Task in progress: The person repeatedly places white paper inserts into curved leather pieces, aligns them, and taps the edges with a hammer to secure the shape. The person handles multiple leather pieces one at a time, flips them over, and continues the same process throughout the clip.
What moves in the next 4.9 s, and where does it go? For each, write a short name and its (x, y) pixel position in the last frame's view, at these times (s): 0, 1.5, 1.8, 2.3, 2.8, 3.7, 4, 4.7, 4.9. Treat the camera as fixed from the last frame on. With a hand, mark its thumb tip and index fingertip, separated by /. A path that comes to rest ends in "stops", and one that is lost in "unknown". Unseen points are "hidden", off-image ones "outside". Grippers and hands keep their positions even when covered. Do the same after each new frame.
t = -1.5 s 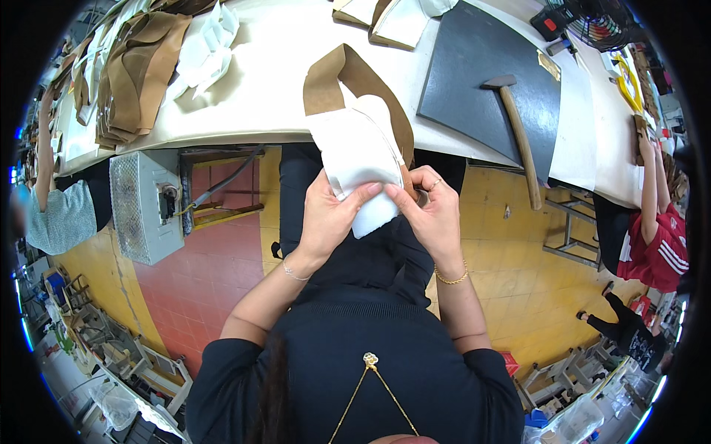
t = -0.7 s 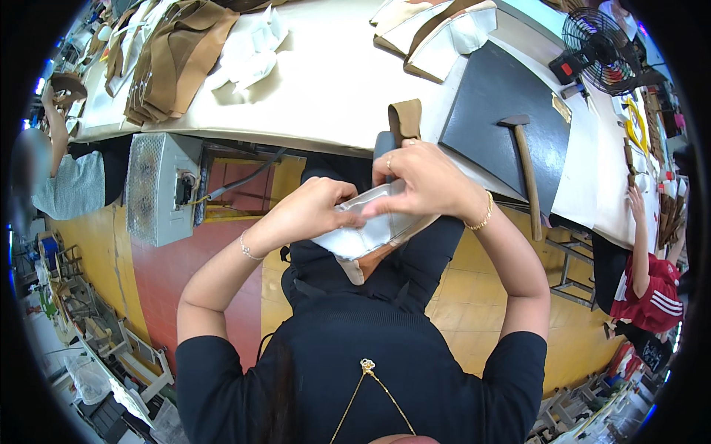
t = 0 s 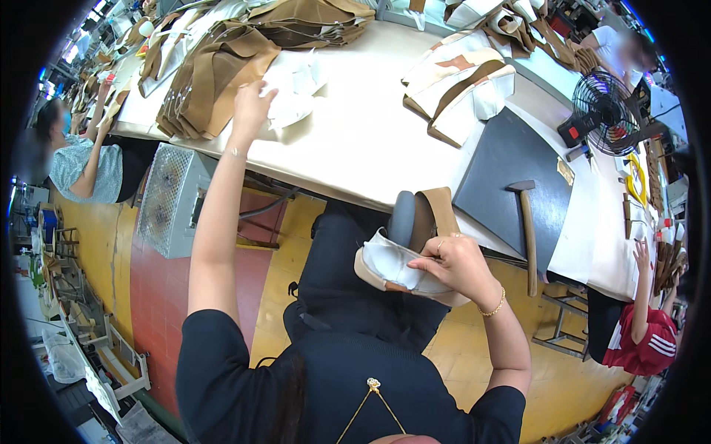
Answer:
brown leather shoe upper with white lining: (413, 261) (420, 261) (435, 248) (426, 263) (425, 269) (420, 276) (407, 308) (451, 318) (469, 261)
white paper insert: (391, 262) (414, 273) (409, 267) (409, 277) (406, 284) (402, 286) (395, 300) (456, 312) (488, 245)
white paper insert: (272, 105) (171, 189) stops
left hand: (273, 89)/(264, 83) (418, 268)/(419, 254) (412, 264)/(413, 252) (407, 274)/(406, 263) (399, 278)/(393, 270) (397, 279)/(388, 273) (404, 292)/(397, 282) (426, 310)/(411, 293) (431, 226)/(415, 202)
right hand: (411, 264)/(428, 262) (435, 258)/(457, 238) (436, 282)/(432, 278) (412, 279)/(428, 261) (402, 283)/(429, 263) (402, 293)/(432, 283) (435, 277)/(446, 254) (498, 290)/(506, 289) (535, 282)/(557, 215)

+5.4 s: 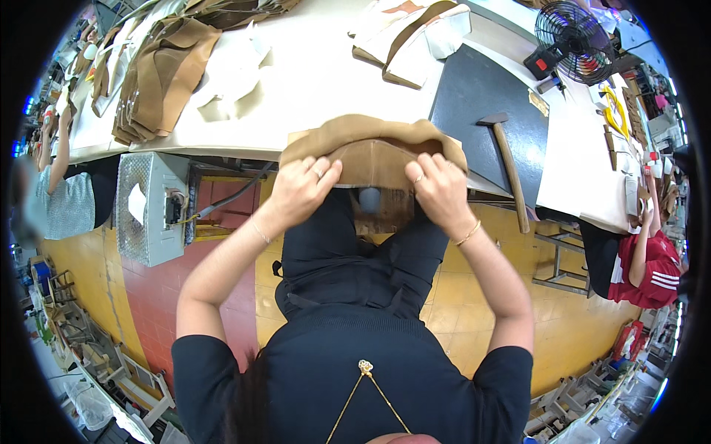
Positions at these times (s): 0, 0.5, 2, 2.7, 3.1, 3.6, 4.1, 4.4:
hammer with wooden handle: (510, 163) (510, 163) (433, 129) (410, 169) (411, 183) (414, 222) (413, 213) (413, 172)
left hand: (325, 180)/(336, 165) (334, 192)/(350, 160) (385, 198)/(346, 164) (390, 198)/(349, 164) (391, 201)/(348, 166) (385, 205)/(349, 164) (388, 205)/(346, 166) (389, 200)/(349, 167)
right hand: (415, 175)/(415, 172) (405, 186)/(406, 185) (442, 133)/(434, 112) (403, 174)/(386, 142) (404, 187)/(389, 149) (401, 222)/(387, 189) (401, 210)/(374, 183) (403, 162)/(394, 134)

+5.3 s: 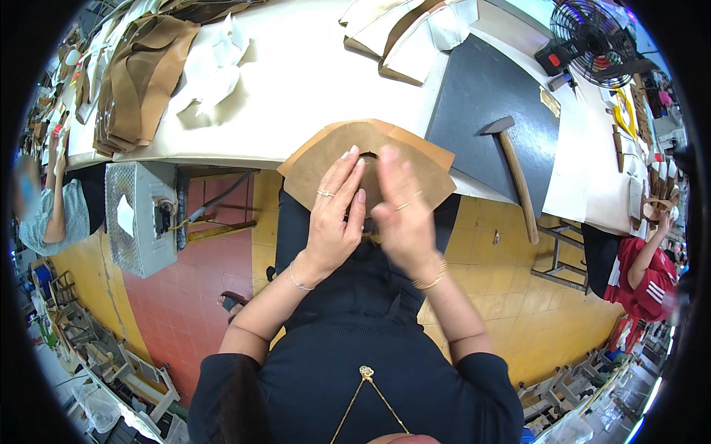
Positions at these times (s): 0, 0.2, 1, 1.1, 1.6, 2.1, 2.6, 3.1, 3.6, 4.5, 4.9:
brown leather shoe upper with white lining: (369, 164) (366, 166) (364, 165) (363, 162) (364, 166) (300, 74) outside outside stops
brown leather shoe upper with white lining: (422, 39) (422, 39) (422, 39) (422, 39) (422, 39) (422, 39) (422, 39) (422, 39) (422, 39) (422, 39) (438, 21)
white paper insert: (126, 214) (126, 214) (126, 214) (126, 214) (126, 214) (126, 214) (126, 214) (126, 214) (128, 211) (431, 160) (455, 185)
left hand: (364, 196)/(360, 160) (367, 204)/(355, 159) (371, 230)/(343, 170) (356, 237)/(345, 185) (298, 178)/(302, 180) (170, 93)/(166, 82) unknown
right hand: (382, 198)/(392, 153) (365, 224)/(371, 166) (369, 225)/(386, 181) (376, 224)/(388, 191) (421, 188)/(412, 175) (432, 94)/(427, 81) outside (394, 105)/(392, 102) (441, 167)/(434, 157) (467, 173)/(471, 158) (488, 185)/(473, 195)

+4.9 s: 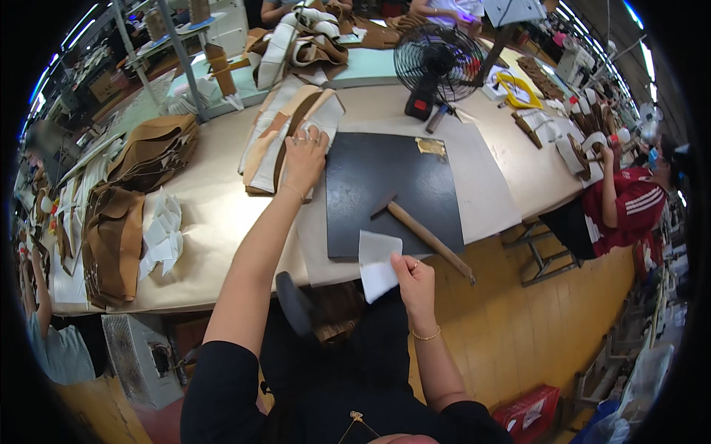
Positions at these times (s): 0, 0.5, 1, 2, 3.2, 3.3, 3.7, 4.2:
brown leather shoe upper with white lining: (306, 139) (261, 148) (233, 227) (255, 290) (244, 293) (244, 293) (246, 303) (248, 299)
white paper insert: (379, 264) (376, 272) (354, 272) (301, 322) (263, 327) (259, 327) (271, 324) (276, 315)
left hand: (318, 151)/(319, 136) (215, 142)/(226, 119) (180, 234)/(183, 222) (249, 319)/(276, 314) (253, 327)/(248, 310) (249, 329)/(245, 310) (254, 325)/(251, 313) (263, 324)/(254, 309)
right hand: (392, 255)/(387, 267) (384, 264)/(381, 271) (357, 279)/(354, 269) (295, 317)/(304, 314) (289, 303)/(291, 295) (284, 301)/(283, 298) (285, 311)/(290, 313) (268, 325)/(280, 305)

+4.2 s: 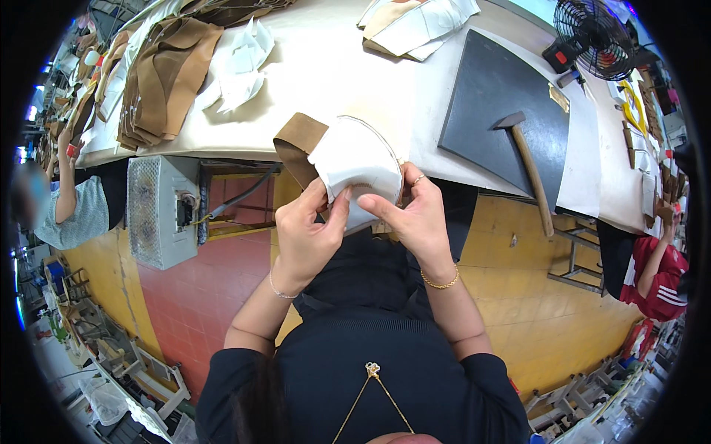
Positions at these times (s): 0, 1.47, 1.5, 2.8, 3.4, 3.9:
brown leather shoe upper with white lining: (350, 155) (322, 250) (322, 248) (334, 242) (348, 100) (388, 161)
white paper insert: (358, 189) (321, 230) (322, 231) (345, 218) hidden hidden
left hand: (347, 193)/(343, 172) (313, 212)/(302, 197) (315, 213)/(302, 202) (322, 200)/(305, 205) (280, 119)/(297, 78) (344, 186)/(368, 155)
right hand: (358, 196)/(374, 178) (329, 210)/(345, 189) (330, 228)/(349, 191) (358, 193)/(368, 193) (431, 109)/(437, 101) (439, 193)/(420, 166)

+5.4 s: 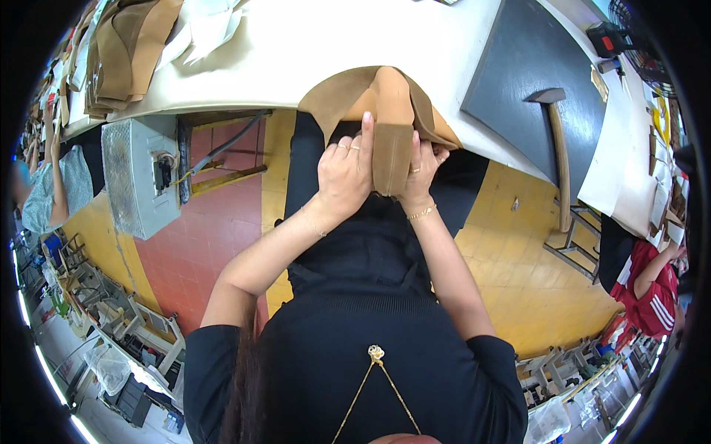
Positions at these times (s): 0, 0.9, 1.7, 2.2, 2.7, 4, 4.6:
hammer with wooden handle: (559, 150) (562, 155) (461, 254) (441, 249) (434, 244) (442, 204) (438, 207)
left hand: (365, 157)/(365, 114) (413, 169)/(362, 118) (415, 168)/(363, 115) (416, 172)/(365, 118) (415, 175)/(364, 121) (409, 174)/(365, 121) (175, 61)/(170, 54)
right hand: (396, 145)/(410, 127) (549, 137)/(560, 120) (456, 187)/(457, 145) (444, 212)/(448, 175) (434, 223)/(429, 191) (443, 181)/(434, 142) (437, 182)/(432, 143)

